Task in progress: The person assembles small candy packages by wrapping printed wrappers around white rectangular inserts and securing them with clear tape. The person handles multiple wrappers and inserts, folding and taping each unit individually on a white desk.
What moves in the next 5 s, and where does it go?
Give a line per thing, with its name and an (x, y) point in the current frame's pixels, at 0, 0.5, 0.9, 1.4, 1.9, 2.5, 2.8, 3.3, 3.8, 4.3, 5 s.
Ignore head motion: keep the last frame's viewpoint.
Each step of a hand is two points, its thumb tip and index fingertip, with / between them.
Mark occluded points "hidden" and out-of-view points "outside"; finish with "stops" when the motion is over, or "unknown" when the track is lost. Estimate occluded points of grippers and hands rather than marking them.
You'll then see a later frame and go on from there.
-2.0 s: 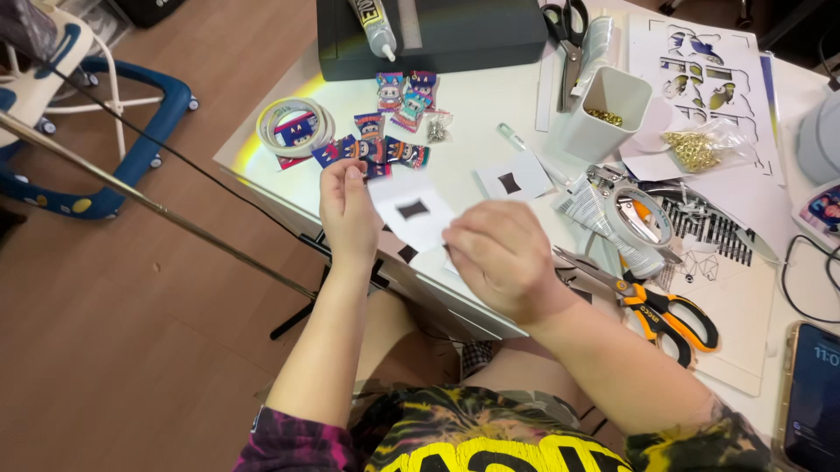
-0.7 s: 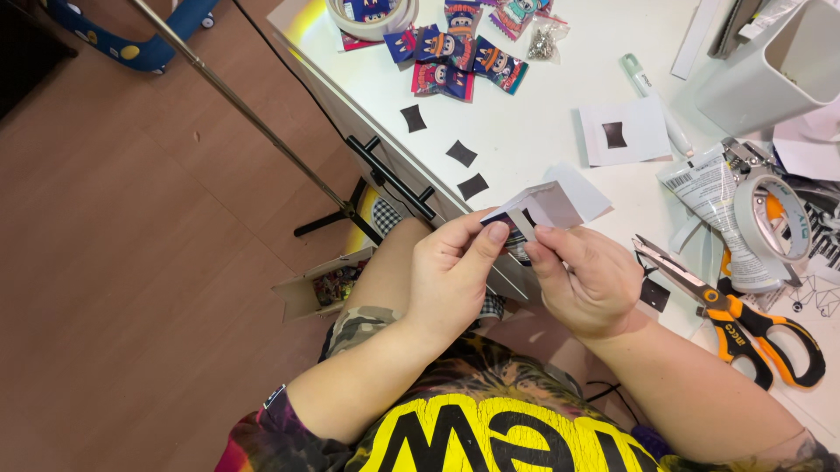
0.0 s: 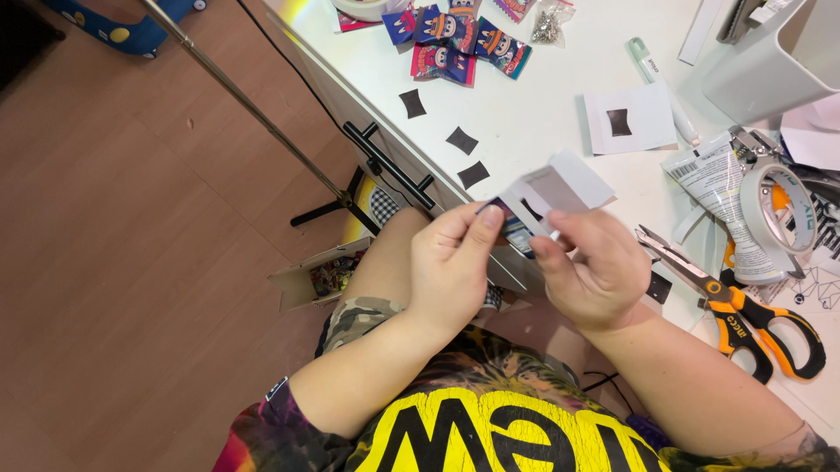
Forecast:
blue printed paper candy wrapper with white inside: (535, 208) (532, 200) (527, 211) (533, 198) (528, 200) (547, 213) (552, 201) (552, 194) (533, 198) (543, 194) (501, 223)
left hand: (497, 206)/(510, 204) (498, 208)/(494, 187) (489, 207)/(489, 203) (485, 207)/(484, 199) (475, 214)/(481, 211) (514, 229)/(507, 224) (529, 242)/(528, 222) (532, 246)/(536, 230) (532, 249)/(541, 235) (536, 247)/(550, 232) (457, 221)/(447, 206)
right hand: (527, 238)/(551, 210) (536, 220)/(629, 147) (530, 231)/(616, 158) (538, 218)/(621, 144) (538, 221)/(610, 144) (522, 238)/(523, 227) (535, 226)/(541, 225) (536, 237)/(540, 236) (538, 236)/(540, 237) (548, 233)/(544, 235) outside

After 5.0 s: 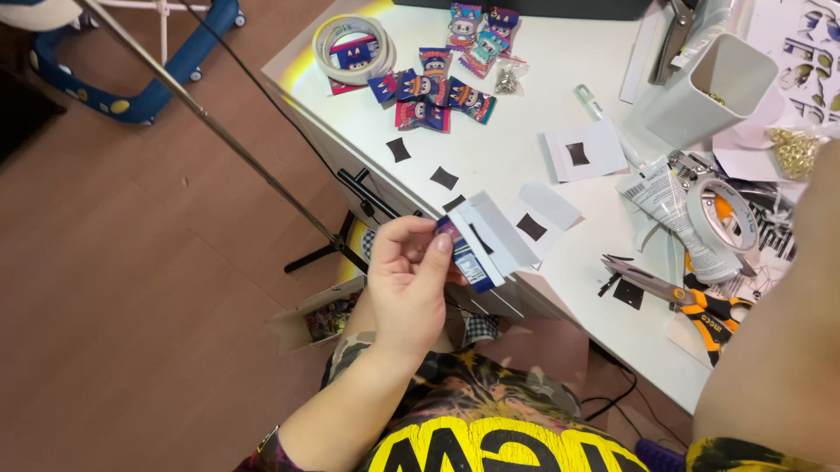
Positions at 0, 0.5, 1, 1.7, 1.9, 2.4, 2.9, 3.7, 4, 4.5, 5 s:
blue printed paper candy wrapper with white inside: (482, 241) (526, 261) (543, 269) (543, 260) (545, 261) (549, 266) (550, 286) (551, 283) (556, 277) (543, 279) (532, 277)
left hand: (444, 242)/(434, 230) (505, 279)/(495, 247) (518, 290)/(510, 251) (547, 297)/(532, 251) (549, 299)/(534, 253) (546, 302)/(535, 258) (521, 278)/(521, 263) (518, 282)/(516, 273) (519, 283)/(516, 270) (513, 277)/(510, 267) (521, 280)/(514, 260)
right hand: (810, 186)/(800, 187) (728, 143)/(727, 148) (601, 273)/(588, 246) (559, 269)/(569, 257) (559, 270)/(569, 258) (562, 276)/(565, 260) (560, 299)/(569, 269) (580, 285)/(588, 257) (594, 279)/(566, 223) (559, 265)/(553, 247) (562, 296)/(553, 249)

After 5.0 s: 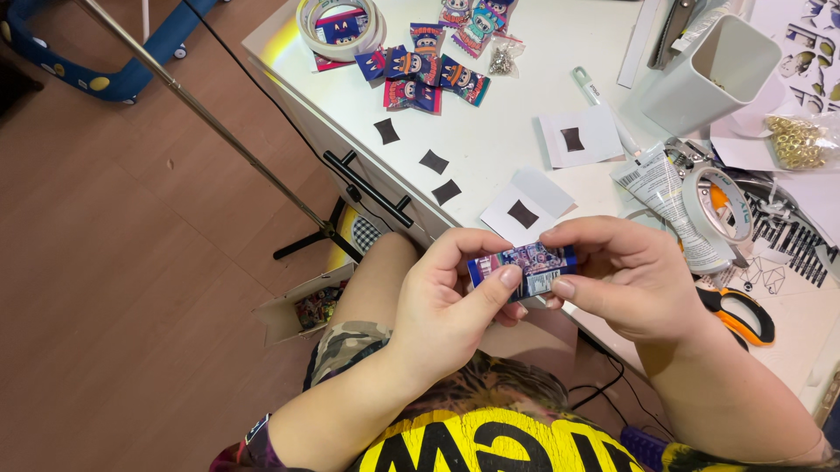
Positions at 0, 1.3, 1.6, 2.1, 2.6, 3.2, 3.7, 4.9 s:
blue printed paper candy wrapper with white inside: (525, 270) (533, 260) (533, 272) (494, 223) (483, 213) (467, 244) (481, 266) (490, 291)
left hand: (513, 273)/(506, 252) (515, 268)/(510, 263) (516, 282)/(512, 279) (476, 235)/(477, 228) (489, 237)/(481, 235) (468, 234)/(480, 244) (498, 297)/(498, 229) (516, 310)/(499, 255)
right hand: (556, 290)/(547, 242) (538, 247)/(556, 268) (533, 259)/(546, 276) (493, 252)/(496, 230) (490, 236)/(483, 235) (474, 273)/(471, 283) (496, 283)/(483, 277) (512, 256)/(504, 257)

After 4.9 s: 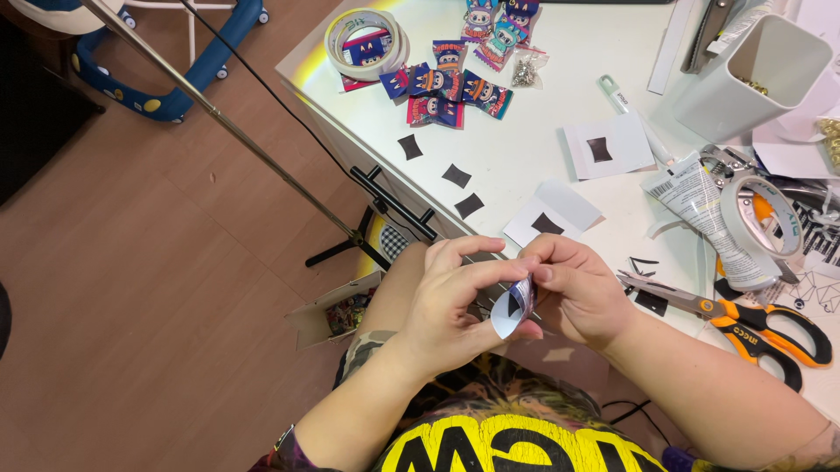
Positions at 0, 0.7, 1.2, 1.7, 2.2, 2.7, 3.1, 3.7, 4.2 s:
blue printed paper candy wrapper with white inside: (513, 305) (501, 297) (550, 323) (510, 307) (495, 294) (500, 293) (501, 292) (495, 272) (523, 328)
left hand: (538, 327)/(521, 272) (536, 328)/(510, 267) (546, 327)/(545, 295) (528, 323)/(524, 279) (520, 321)/(505, 268) (528, 312)/(512, 270) (530, 312)/(517, 255) (492, 287)/(503, 228) (497, 291)/(503, 295)
right hand: (537, 269)/(529, 270) (526, 307)/(523, 309) (537, 298)/(541, 311) (535, 295)/(523, 297) (520, 325)/(516, 320) (526, 310)/(524, 319) (533, 291)/(531, 291) (510, 276)/(509, 274) (519, 289)/(510, 288)

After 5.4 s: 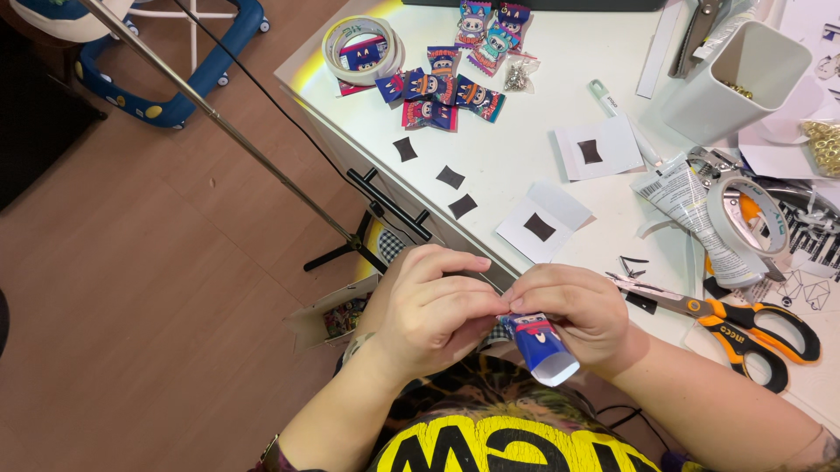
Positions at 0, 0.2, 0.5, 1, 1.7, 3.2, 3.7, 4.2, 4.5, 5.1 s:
blue printed paper candy wrapper with white inside: (541, 346) (541, 346) (530, 344) (524, 338) (502, 229) (452, 234) (436, 228) (480, 259) (504, 274) (511, 322)
left hand: (501, 313)/(505, 311) (499, 315)/(505, 313) (503, 317)/(502, 311) (512, 321)/(506, 319) (496, 260)/(498, 257) (489, 229)/(479, 245) (469, 224)/(469, 242) (507, 276)/(494, 261) (498, 279)/(499, 275) (480, 283)/(482, 291)
right hand: (513, 324)/(512, 312) (517, 326)/(514, 311) (527, 318)/(514, 315) (533, 324)/(527, 321) (507, 270)/(514, 252) (493, 289)/(497, 229) (493, 303)/(469, 270) (516, 271)/(541, 212) (519, 279)/(541, 232) (512, 292)/(522, 262)

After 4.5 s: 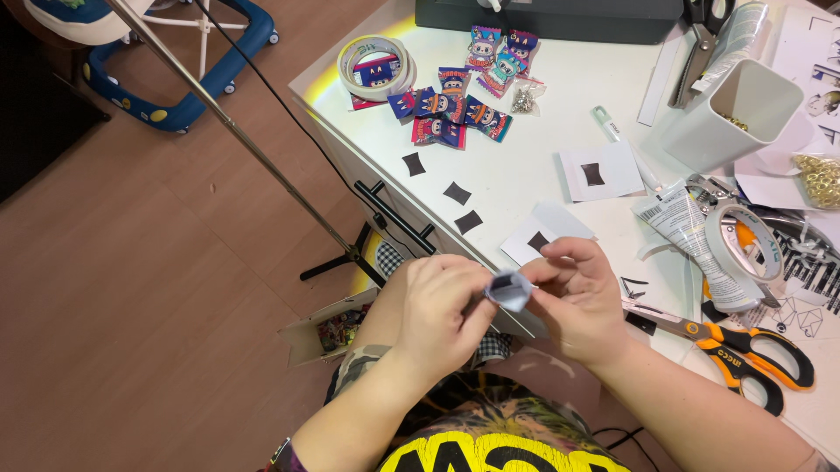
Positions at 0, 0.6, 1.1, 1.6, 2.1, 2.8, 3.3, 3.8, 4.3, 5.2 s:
blue printed paper candy wrapper with white inside: (508, 290) (515, 337) (526, 339) (522, 340) (510, 307) (500, 275) (482, 224) (508, 174) (502, 173) (502, 173)
left hand: (503, 295)/(503, 290) (485, 298)/(488, 305) (499, 311)/(503, 311) (499, 319)/(500, 321) (501, 313)/(494, 313) (501, 305)/(487, 307) (484, 252)/(475, 258) (498, 194)/(478, 187) (438, 194)/(434, 196) (404, 237)/(398, 241)
right hand: (522, 295)/(545, 250) (516, 308)/(527, 279) (525, 322)/(549, 270) (536, 325)/(554, 293) (525, 313)/(543, 280) (516, 299)/(540, 259) (611, 224)/(620, 203) (701, 189)/(690, 203) (652, 201)/(666, 204) (715, 368)/(707, 363)

